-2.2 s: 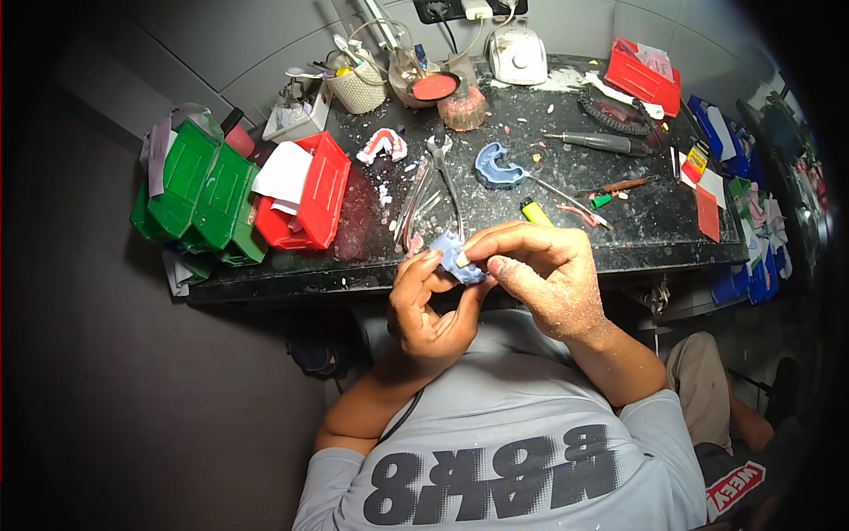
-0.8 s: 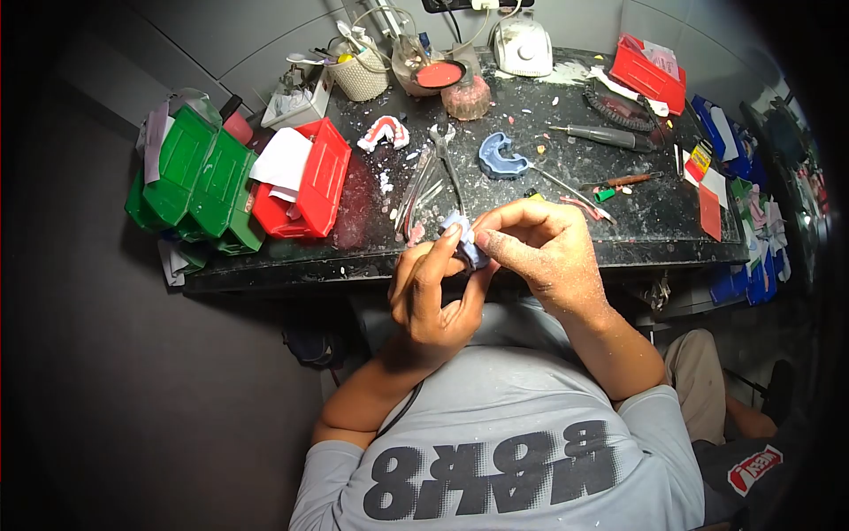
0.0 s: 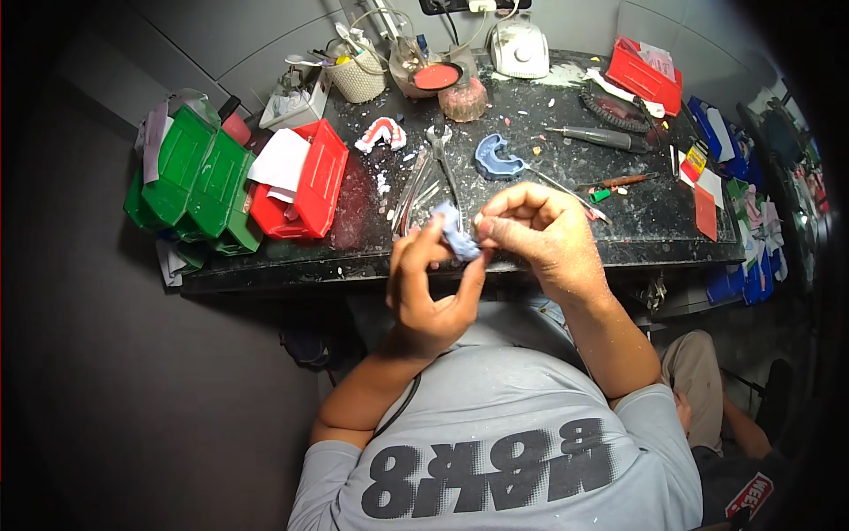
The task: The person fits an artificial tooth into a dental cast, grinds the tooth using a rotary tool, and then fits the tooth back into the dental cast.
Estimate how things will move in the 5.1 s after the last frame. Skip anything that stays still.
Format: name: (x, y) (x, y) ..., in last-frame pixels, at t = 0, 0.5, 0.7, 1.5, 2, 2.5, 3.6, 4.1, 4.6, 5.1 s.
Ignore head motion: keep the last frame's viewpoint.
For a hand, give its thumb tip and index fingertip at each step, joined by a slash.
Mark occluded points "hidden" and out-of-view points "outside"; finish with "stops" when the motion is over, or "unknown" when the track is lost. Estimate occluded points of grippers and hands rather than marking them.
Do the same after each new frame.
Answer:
light blue dental cast: (458, 235) (427, 193) (419, 201) stops
small white artificial tooth: (478, 222) (502, 198) (486, 213) (471, 238) (424, 251) (418, 275) (418, 263) (418, 262) (423, 261) (428, 259)
gray corded rotary tool: (601, 137) (601, 137) (601, 137) (601, 137) (560, 188) (483, 278) (472, 272) stops
left hand: (472, 254)/(436, 213) (414, 199)/(401, 184) (467, 232)/(464, 209) (465, 240)/(459, 225) (426, 255)/(396, 235) (425, 285)/(402, 282) (419, 274)/(405, 272) (416, 266)/(406, 272) (416, 267)/(409, 270) (429, 264)/(418, 265)
right hand: (485, 220)/(482, 208) (515, 195)/(505, 183) (498, 216)/(495, 201) (518, 204)/(513, 179) (577, 113)/(577, 101) (425, 326)/(481, 280) (420, 292)/(470, 279) stops

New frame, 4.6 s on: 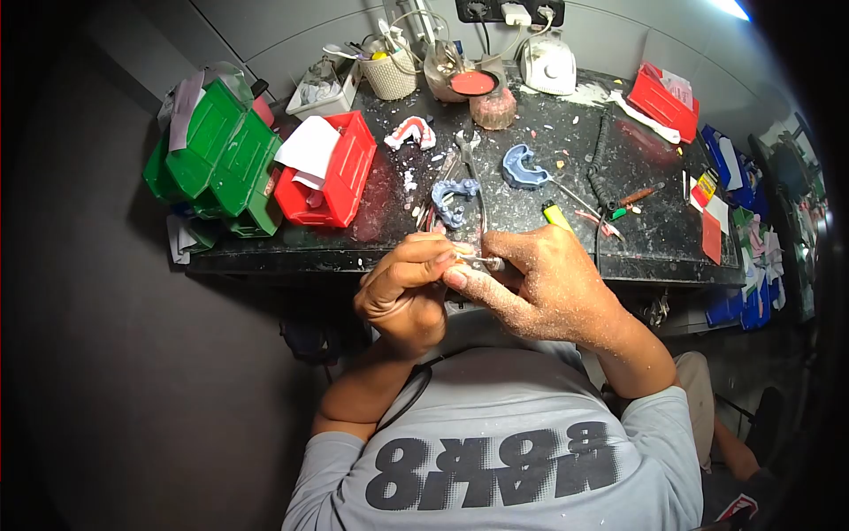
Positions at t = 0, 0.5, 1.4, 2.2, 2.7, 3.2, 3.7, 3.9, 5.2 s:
small white artificial tooth: (458, 256) (462, 255) (461, 256) (474, 261) (475, 263) (477, 265) (477, 263) (478, 264) (486, 269)
gray corded rotary tool: (508, 268) (509, 267) (509, 268) (520, 266) (521, 272) stops
left hand: (450, 261)/(444, 263) (462, 260)/(453, 260) (453, 267)/(445, 261) (476, 284)/(462, 257) (464, 264)/(458, 254) (464, 264)/(463, 258) (465, 265)/(462, 255) (467, 266)/(462, 255) (474, 272)/(473, 264)
right hand: (456, 282)/(494, 273) (458, 283)/(495, 274) (457, 283)/(497, 276) (465, 290)/(520, 282) (467, 292)/(520, 285) (466, 295)/(520, 285) (468, 290)/(520, 288) (470, 294)/(523, 287) (471, 295)/(528, 282)

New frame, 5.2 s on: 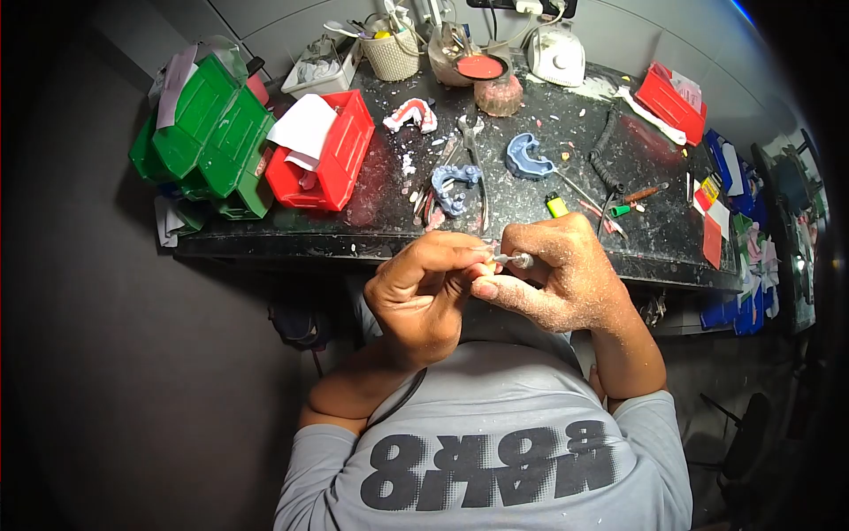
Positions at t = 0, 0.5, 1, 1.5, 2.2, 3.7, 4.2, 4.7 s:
small white artificial tooth: (492, 263) (492, 262) (492, 263) (489, 255) (485, 248) (480, 247) (470, 236) (457, 218)
gray corded rotary tool: (532, 264) (532, 266) (533, 269) (533, 262) (528, 263) (529, 262) (570, 214) (603, 144)
left hand: (479, 265)/(478, 256) (485, 273)/(475, 255) (481, 269)/(475, 257) (476, 260)/(476, 248) (475, 252)/(474, 242) (464, 250)/(464, 245) (462, 239)/(458, 222) (445, 222)/(454, 203)
right hand: (474, 290)/(534, 278) (476, 290)/(535, 281) (476, 292)/(533, 286) (477, 281)/(529, 279) (476, 273)/(516, 273) (472, 272)/(512, 273) (527, 227)/(564, 237) (598, 137)/(604, 131)

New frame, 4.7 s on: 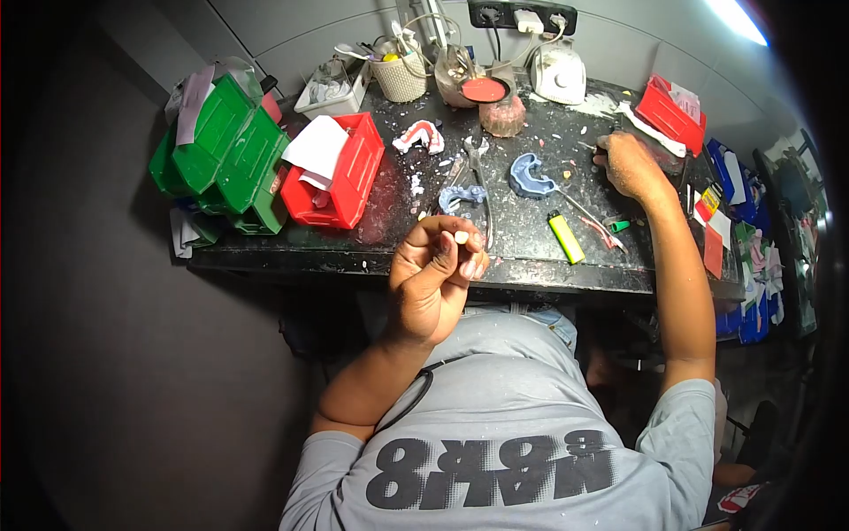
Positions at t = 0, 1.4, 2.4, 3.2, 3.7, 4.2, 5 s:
light blue dental cast: (462, 200) (507, 244) (521, 253) (538, 277) (537, 276) (520, 269) (511, 269)
small white artificial tooth: (460, 238) hidden (535, 237) (548, 270) (536, 275) (530, 271) (520, 270)
gray corded rotary tool: (604, 161) (631, 167) stops
left hand: (449, 241)/(458, 224) (516, 276)/(501, 209) (524, 284)/(515, 230) (534, 327)/(528, 281) (532, 322)/(518, 268) (521, 308)/(503, 279) (520, 302)/(492, 283)
right hand: (599, 154)/(604, 148) (536, 238)/(543, 206) (540, 250)/(551, 216) (548, 281)/(560, 264) (558, 293)/(549, 272) (532, 285)/(540, 268) (530, 271)/(527, 264)

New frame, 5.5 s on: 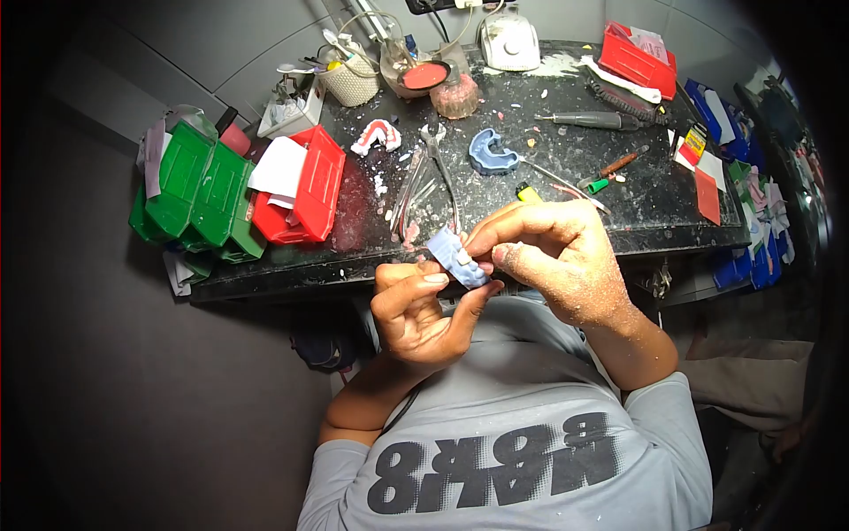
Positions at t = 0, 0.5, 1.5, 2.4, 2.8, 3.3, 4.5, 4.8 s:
light blue dental cast: (456, 258) (446, 268) (445, 257) (438, 264) (437, 265) (463, 267) (463, 262) (453, 251)
small white artificial tooth: (463, 256) (455, 269) (457, 252) (449, 264) (443, 266) (460, 251) (467, 232) (466, 223)
left hand: (483, 284)/(437, 273) (483, 285)/(427, 293) (470, 276)/(424, 271) (479, 281)/(413, 289) (479, 287)/(405, 288) (461, 292)/(418, 230) (412, 247)/(448, 207) (395, 222)/(466, 194)
right hand: (497, 247)/(475, 245) (480, 270)/(470, 262) (465, 248)/(461, 246) (467, 271)/(464, 256) (472, 261)/(466, 245) (498, 240)/(468, 219) (502, 240)/(482, 210) (501, 241)/(487, 207)

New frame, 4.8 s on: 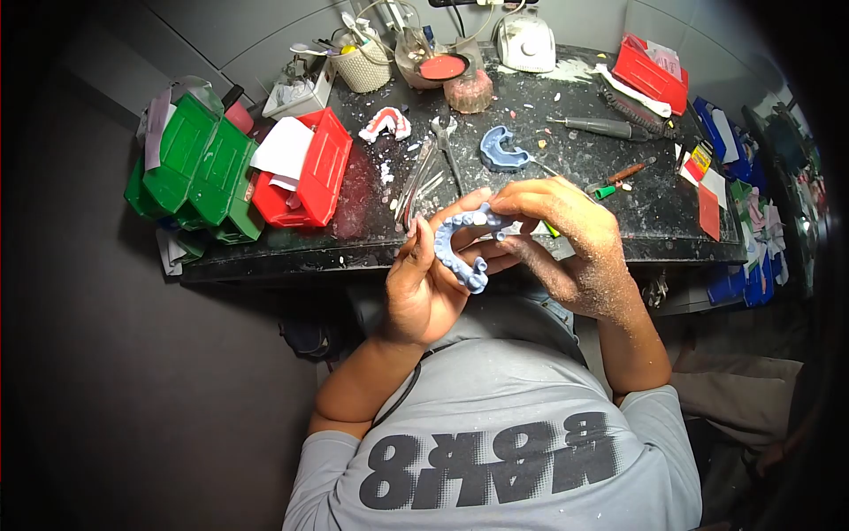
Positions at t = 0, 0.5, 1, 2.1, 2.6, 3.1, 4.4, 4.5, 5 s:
light blue dental cast: (464, 244) (461, 244) (459, 249) (459, 249) (461, 249) (469, 263) (469, 267) (470, 271) (485, 291)
small white artificial tooth: (479, 218) (478, 220) (479, 225) (479, 225) (481, 225) (486, 246) (491, 248) (493, 253) (499, 274)
left hand: (408, 211)/(480, 189) (408, 210)/(481, 192) (405, 214)/(481, 193) (404, 217)/(482, 196) (406, 217)/(483, 195) (432, 290)/(468, 209) (452, 317)/(464, 214) (459, 338)/(466, 219) (502, 362)/(461, 252)
right hand: (513, 239)/(504, 203) (487, 247)/(494, 209) (484, 240)/(494, 210) (485, 237)/(495, 213) (486, 239)/(494, 210) (494, 258)/(498, 232) (494, 259)/(498, 236) (493, 266)/(500, 241) (498, 278)/(504, 263)

